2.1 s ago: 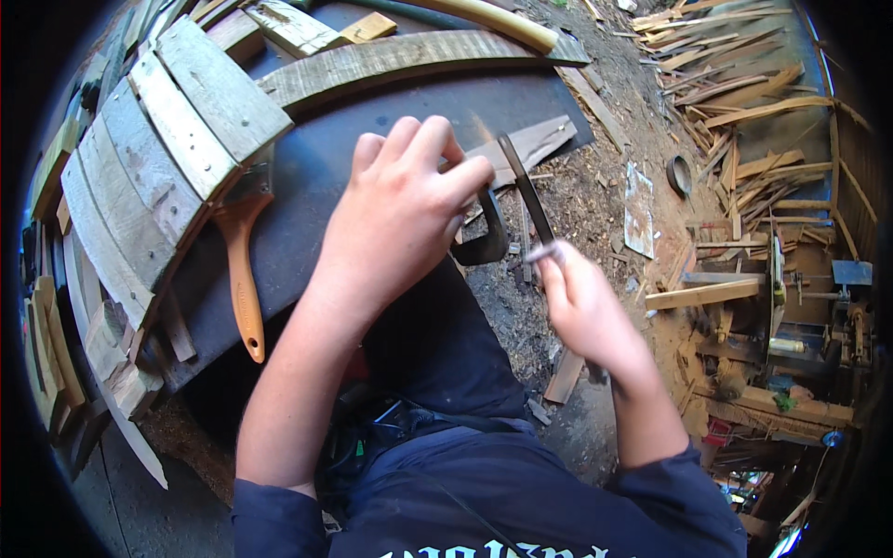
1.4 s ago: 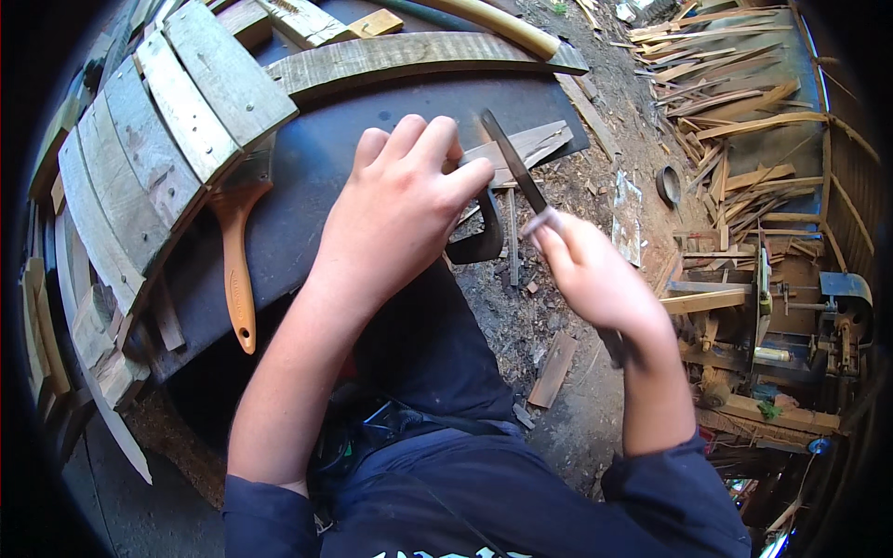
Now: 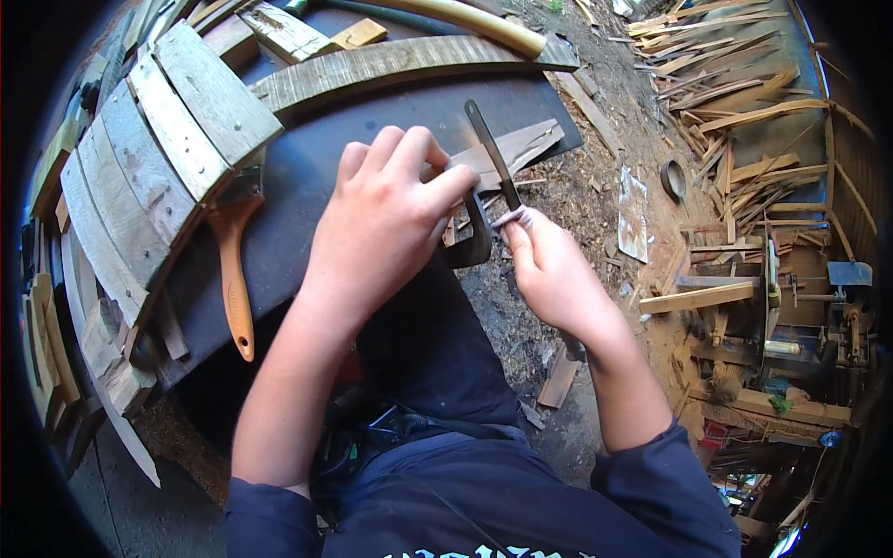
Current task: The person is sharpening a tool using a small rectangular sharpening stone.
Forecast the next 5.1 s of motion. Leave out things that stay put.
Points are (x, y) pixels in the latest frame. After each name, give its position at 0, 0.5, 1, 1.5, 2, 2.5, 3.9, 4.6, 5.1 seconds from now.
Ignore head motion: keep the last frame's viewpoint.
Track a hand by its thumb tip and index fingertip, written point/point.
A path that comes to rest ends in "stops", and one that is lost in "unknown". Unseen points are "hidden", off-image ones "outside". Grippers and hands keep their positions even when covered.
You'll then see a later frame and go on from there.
hacksaw blade with cloth-wrapped grip: (502, 173) (519, 212) (493, 155) (525, 212) (493, 157) (507, 204) (525, 204) (523, 211) (494, 159)
right hand: (521, 237)/(510, 240) (525, 255)/(516, 258) (514, 217)/(505, 221) (534, 255)/(524, 259) (509, 216)/(501, 220) (517, 243)/(510, 246) (532, 248)/(519, 252) (527, 250)/(518, 253) (515, 223)/(509, 231)

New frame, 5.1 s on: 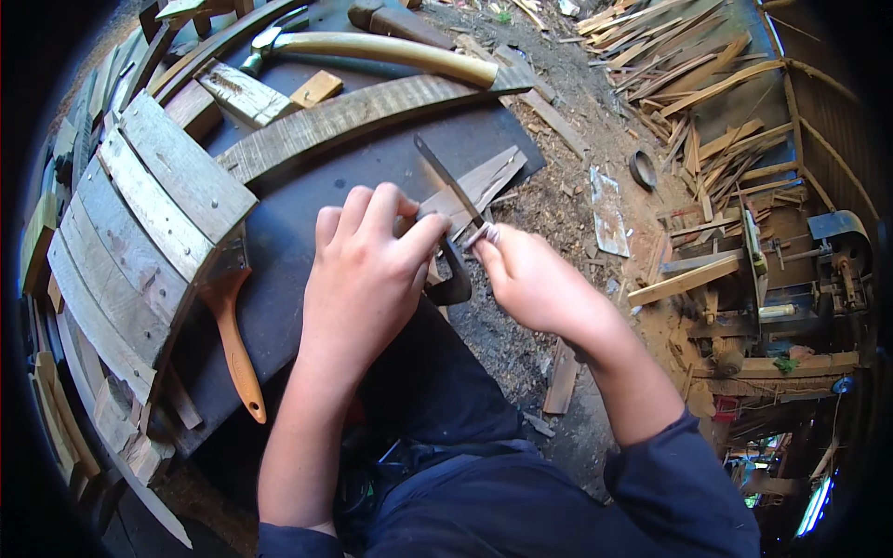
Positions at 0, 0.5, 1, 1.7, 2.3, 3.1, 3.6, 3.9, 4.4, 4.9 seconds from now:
hacksaw blade with cloth-wrapped grip: (459, 193) (481, 231) (496, 211) (494, 214) (489, 214) (484, 217) (510, 236) (515, 237) (479, 207) (513, 224)
left hand: (412, 258)/(433, 228) (415, 263)/(435, 231) (432, 282)/(446, 234) (438, 284)/(450, 240) (432, 287)/(446, 240) (412, 272)/(438, 231) (427, 274)/(446, 234) (431, 273)/(447, 230) (416, 268)/(438, 231) (438, 245)/(454, 215)
right hand: (488, 253)/(484, 260) (504, 272)/(499, 277) (509, 272)/(503, 280) (504, 276)/(492, 271) (499, 274)/(488, 268) (499, 272)/(494, 274) (517, 282)/(507, 286) (522, 281)/(510, 284) (499, 263)/(493, 268) (517, 263)/(507, 264)

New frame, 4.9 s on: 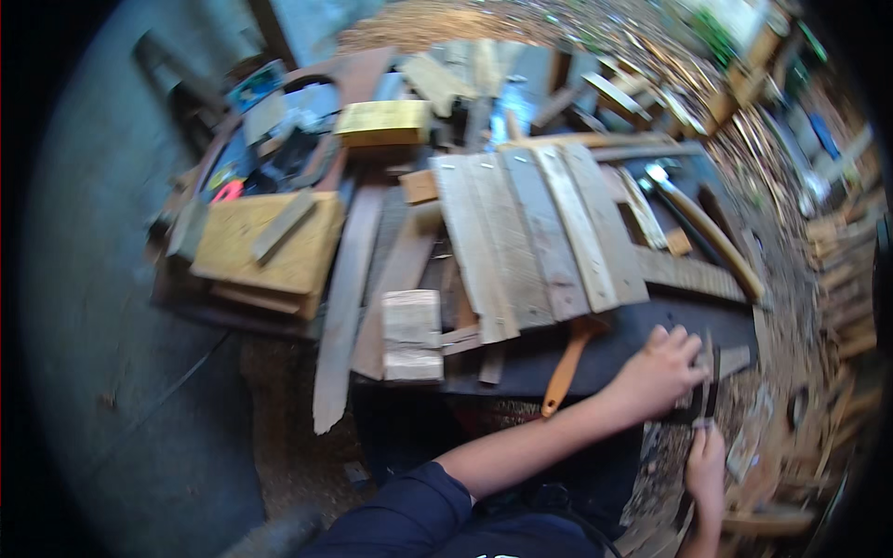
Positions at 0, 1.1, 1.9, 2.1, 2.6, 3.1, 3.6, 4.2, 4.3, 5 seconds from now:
hacksaw blade with cloth-wrapped grip: (712, 395) (700, 352) (705, 371) (704, 371) (708, 341) (703, 367) (703, 387) (703, 341) (701, 362) (703, 334)
right hand: (700, 422)/(691, 419) (690, 394)/(686, 391) (695, 410)/(689, 413) (699, 419)/(700, 409) (701, 420)/(716, 379) (693, 440)/(712, 397) (694, 443)/(713, 405) (696, 414)/(715, 370) (691, 434)/(710, 391) (693, 410)/(711, 366)

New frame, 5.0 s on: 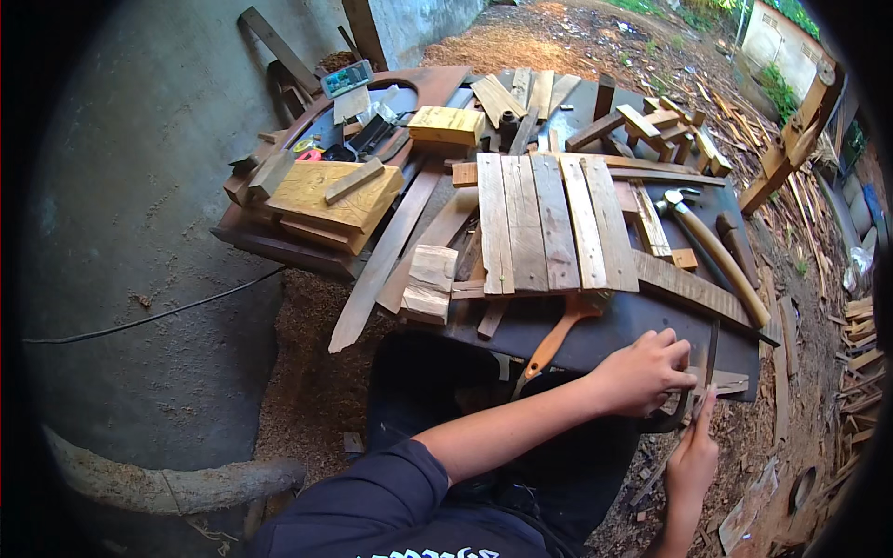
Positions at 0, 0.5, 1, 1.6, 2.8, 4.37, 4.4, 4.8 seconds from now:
hacksaw blade with cloth-wrapped grip: (712, 363) (715, 359) (716, 359) (717, 358) (717, 360) (685, 360) (687, 360) (700, 373)
left hand: (664, 402)/(688, 385) (665, 402)/(689, 387) (666, 402)/(689, 387) (664, 401)/(689, 385) (664, 400)/(689, 387) (654, 399)/(681, 388) (647, 394)/(675, 384) (646, 393)/(680, 385)
right hand: (690, 441)/(714, 396) (692, 430)/(718, 385) (694, 426)/(718, 386) (696, 426)/(718, 385) (694, 425)/(717, 387) (683, 447)/(709, 402) (678, 443)/(704, 397) (672, 450)/(702, 404)

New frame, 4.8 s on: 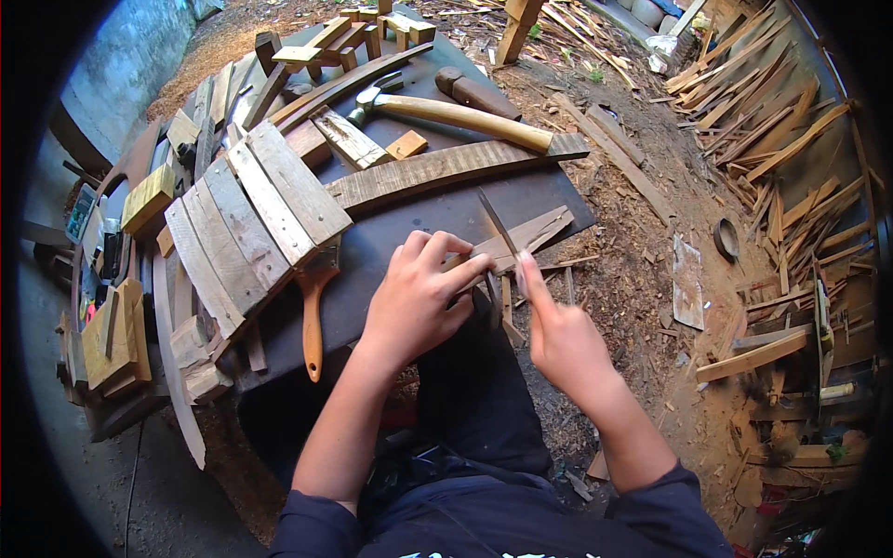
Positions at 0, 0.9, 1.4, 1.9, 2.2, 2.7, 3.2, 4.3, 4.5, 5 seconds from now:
hacksaw blade with cloth-wrapped grip: (507, 237) (525, 261) (502, 226) (526, 249) (529, 260) (506, 224) (520, 258) (502, 220) (534, 262) (518, 241)
right hand: (537, 325)/(531, 264) (549, 331)/(541, 270) (536, 309)/(529, 248) (547, 319)/(543, 259) (550, 331)/(547, 272) (539, 308)/(536, 249) (539, 317)/(538, 259) (540, 302)/(530, 248) (555, 330)/(547, 269) (551, 326)/(546, 268)

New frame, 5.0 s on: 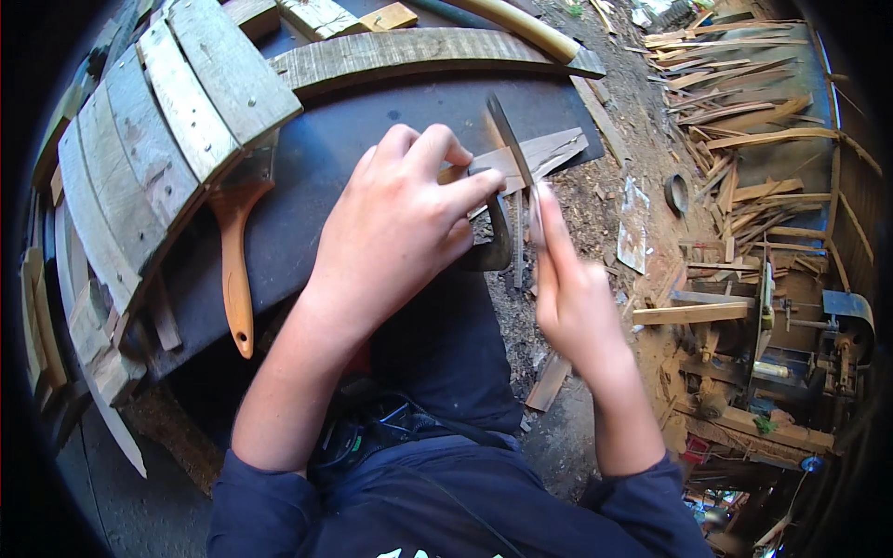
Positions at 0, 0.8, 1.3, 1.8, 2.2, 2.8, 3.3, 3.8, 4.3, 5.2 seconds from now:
hacksaw blade with cloth-wrapped grip: (519, 160) (572, 224) (541, 174) (536, 159) (550, 192) (487, 142) (574, 200) (538, 220) (536, 226) (526, 234)
left hand: (447, 218)/(487, 181) (481, 247)/(510, 203) (488, 251)/(501, 200) (492, 217)/(506, 183) (494, 222)/(506, 193) (502, 104)/(514, 85) (554, 150)/(540, 116) (561, 147)/(546, 116) (555, 140)/(542, 112) (563, 155)/(571, 127)
right hand: (547, 270)/(553, 200) (564, 299)/(580, 238) (567, 279)/(571, 214) (554, 260)/(558, 197) (564, 272)/(570, 216) (489, 238)/(519, 172) (550, 264)/(585, 228) (520, 281)/(552, 242) (520, 292)/(551, 252) (513, 286)/(536, 253)

